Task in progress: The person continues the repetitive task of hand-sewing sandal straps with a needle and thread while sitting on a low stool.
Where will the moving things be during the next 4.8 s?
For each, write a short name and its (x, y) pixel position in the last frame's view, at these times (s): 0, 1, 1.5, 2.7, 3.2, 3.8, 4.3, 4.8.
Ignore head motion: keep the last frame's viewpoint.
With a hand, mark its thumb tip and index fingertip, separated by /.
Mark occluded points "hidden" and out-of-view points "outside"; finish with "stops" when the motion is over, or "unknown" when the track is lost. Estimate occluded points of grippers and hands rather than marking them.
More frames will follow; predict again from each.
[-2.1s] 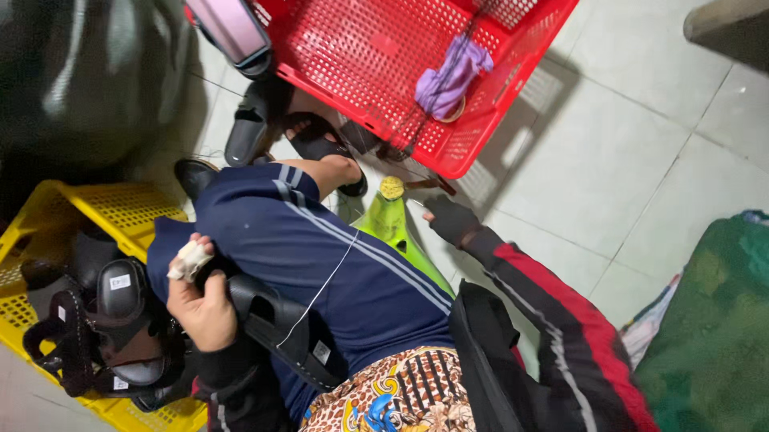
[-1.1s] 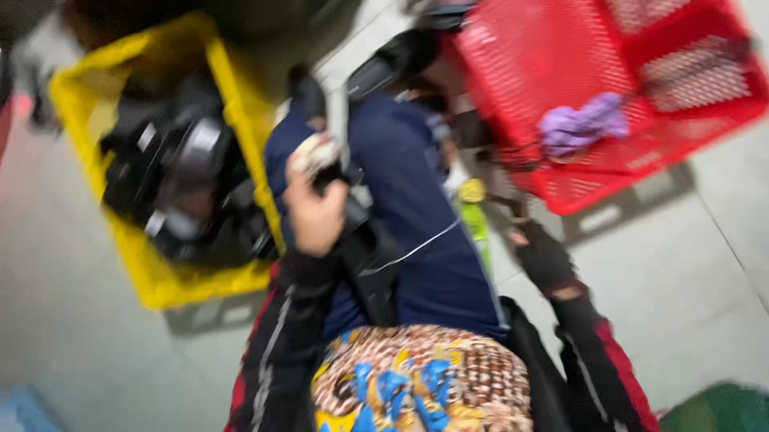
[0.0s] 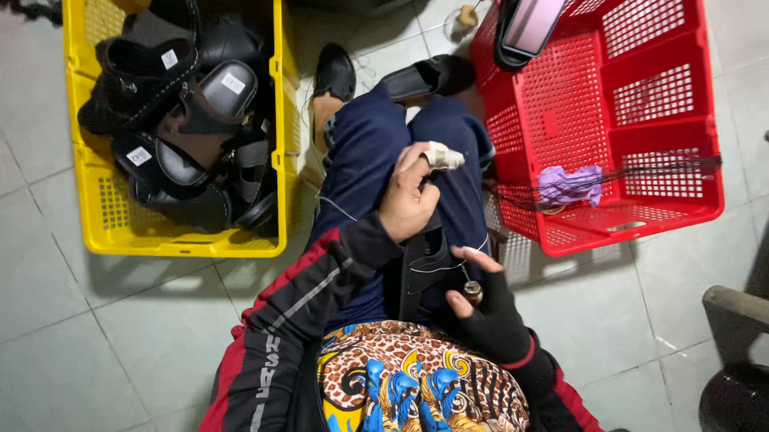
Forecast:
black slide sandal: (421, 254) (416, 223) (414, 219) (413, 225) (413, 219) (413, 226) (416, 218) (418, 219)
wooden-handled sewing awl: (471, 288) (422, 262) hidden hidden hidden (418, 272) (438, 285) (435, 274)
white sewing thread: (442, 268) (460, 257) (459, 254) (314, 272) (311, 274) (461, 260) (444, 266) (437, 268)
left hand: (427, 192)/(452, 160) (403, 276)/(396, 214) (383, 291)/(377, 287) (396, 283)/(391, 212) (397, 282)/(388, 221) (395, 283)/(389, 254) (413, 272)/(410, 257) (414, 281)/(394, 283)
right hand: (454, 297)/(466, 260) (438, 289)/(414, 258) (431, 290)/(418, 259) (440, 288)/(414, 256) (423, 277)/(414, 253) (419, 283)/(414, 258) (469, 328)/(450, 285) (444, 300)/(440, 278)

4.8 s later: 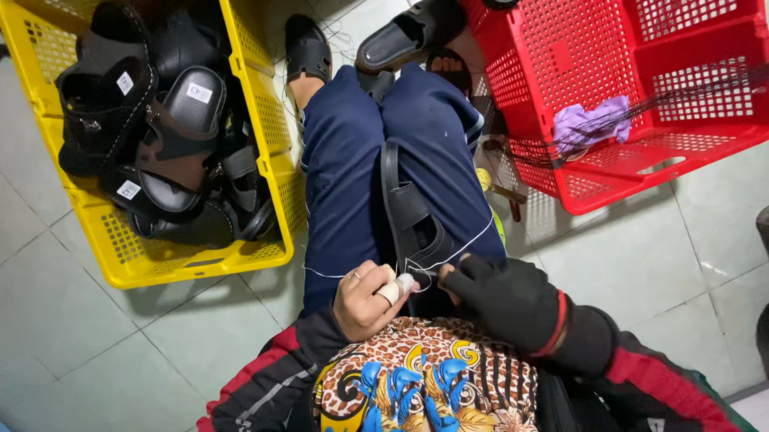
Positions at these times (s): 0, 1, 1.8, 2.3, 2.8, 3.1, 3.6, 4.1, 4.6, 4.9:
wooden-handled sewing awl: (437, 275) (461, 310) (446, 261) (422, 254) (420, 259) (420, 261) (433, 269) (476, 224) (468, 267) (463, 292)
white sewing thread: (442, 262) (422, 275) (393, 249) (401, 252) (396, 247) (403, 257) (408, 264) (429, 236) (430, 247) (414, 260)
left hand: (414, 289)/(393, 294) (373, 269)/(397, 271) (355, 224)/(337, 180) (403, 277)/(384, 204) (392, 294)/(383, 284) (402, 274)/(391, 245) (403, 275)/(405, 272) (404, 285)/(395, 282) (400, 282)/(372, 284) (340, 232)/(371, 225)
right hand: (451, 301)/(443, 279) (463, 320)/(451, 294) (454, 287)/(445, 257) (443, 277)/(419, 244) (430, 268)/(423, 251) (433, 269)/(417, 248) (457, 293)/(443, 273) (488, 232)/(487, 221) (442, 279)/(446, 224) (455, 300)/(435, 271)

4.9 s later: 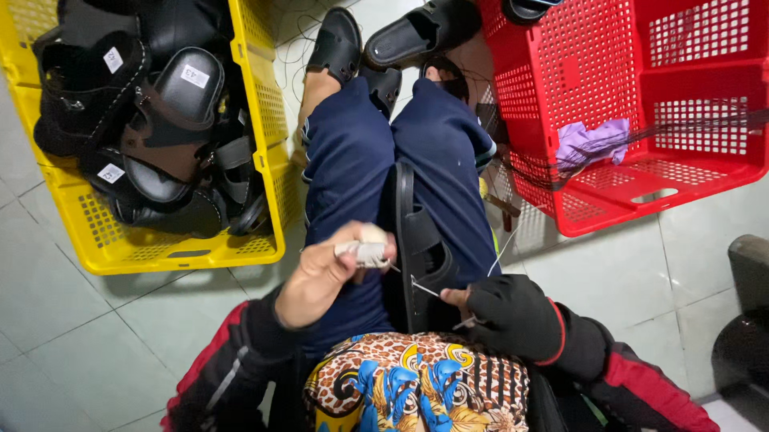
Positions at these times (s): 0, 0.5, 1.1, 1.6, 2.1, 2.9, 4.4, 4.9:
wooden-handled sewing awl: (469, 322) (434, 273) (429, 275) (431, 271) (426, 275) hidden (443, 260) (427, 273)
white sewing thread: (424, 288) (379, 254) (405, 268) (402, 266) (403, 277) (421, 279) (370, 215) (410, 261)
left hand: (354, 259)/(383, 250) (351, 222)/(322, 180) (408, 291)/(393, 237) (415, 292)/(390, 254) (407, 295)/(402, 272) (416, 309)/(387, 311) (334, 144)/(338, 153) (412, 281)/(396, 227)
right hand: (460, 327)/(442, 298) (456, 296)/(438, 269) (452, 293)/(429, 260) (442, 284)/(440, 266) (455, 290)/(427, 268) (566, 272)/(567, 260) (455, 290)/(440, 253) (440, 284)/(421, 254)

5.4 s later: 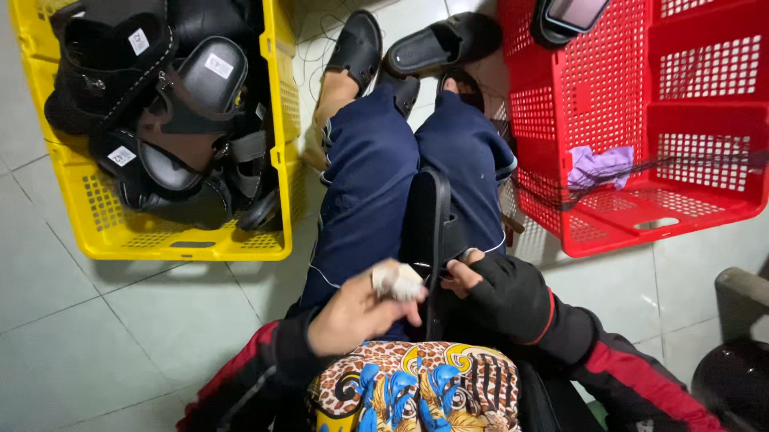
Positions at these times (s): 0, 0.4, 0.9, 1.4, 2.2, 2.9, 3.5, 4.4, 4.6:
wooden-handled sewing awl: (445, 277) (449, 274) (456, 270) (462, 266) (452, 266) (447, 266) (454, 274) (465, 261) (467, 258)
white sewing thread: (421, 266) (332, 276) (439, 278) (445, 274) (414, 254) (420, 272) (426, 267) (456, 264) (449, 270)
left hand: (407, 305)/(422, 286) (427, 291)/(419, 273) (438, 301)/(426, 303) (426, 293)/(397, 286) (404, 244)/(387, 192) (424, 293)/(396, 292) (422, 281)/(421, 264) (438, 316)/(401, 276) (432, 293)/(395, 270)
right hand: (451, 288)/(451, 268) (475, 299)/(465, 275) (488, 299)/(469, 290) (467, 295)/(468, 241) (463, 300)/(455, 261) (447, 284)/(452, 269) (475, 290)/(455, 264) (621, 232)/(616, 219) (466, 281)/(469, 234)

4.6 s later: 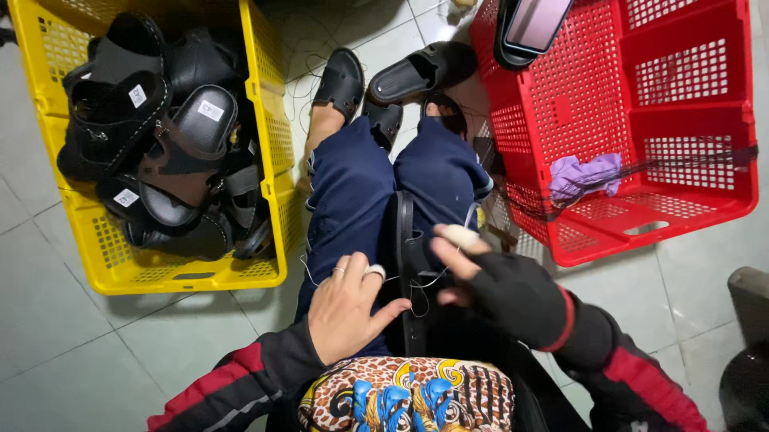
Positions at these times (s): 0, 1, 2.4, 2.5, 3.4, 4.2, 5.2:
black slide sandal: (415, 271) (414, 271) (418, 296) (418, 293) (417, 293) (417, 292) (411, 283)
wooden-handled sewing awl: (437, 274) (427, 276) (425, 273) (425, 270) (430, 274) (429, 272) (447, 260)
white sewing thread: (423, 286) (385, 266) (399, 255) (400, 252) (395, 244) (395, 246) (318, 234)
left hand: (410, 309)/(374, 289) (404, 302)/(390, 244) (408, 288)/(401, 226) (405, 282)/(398, 224) (396, 264)/(393, 226) (399, 266)/(396, 230) (408, 275)/(400, 233)
right hand: (441, 295)/(435, 250) (450, 300)/(426, 272) (427, 284)/(425, 269) (424, 280)/(427, 266) (426, 286)/(436, 269) (423, 283)/(435, 267) (425, 268)/(432, 249)

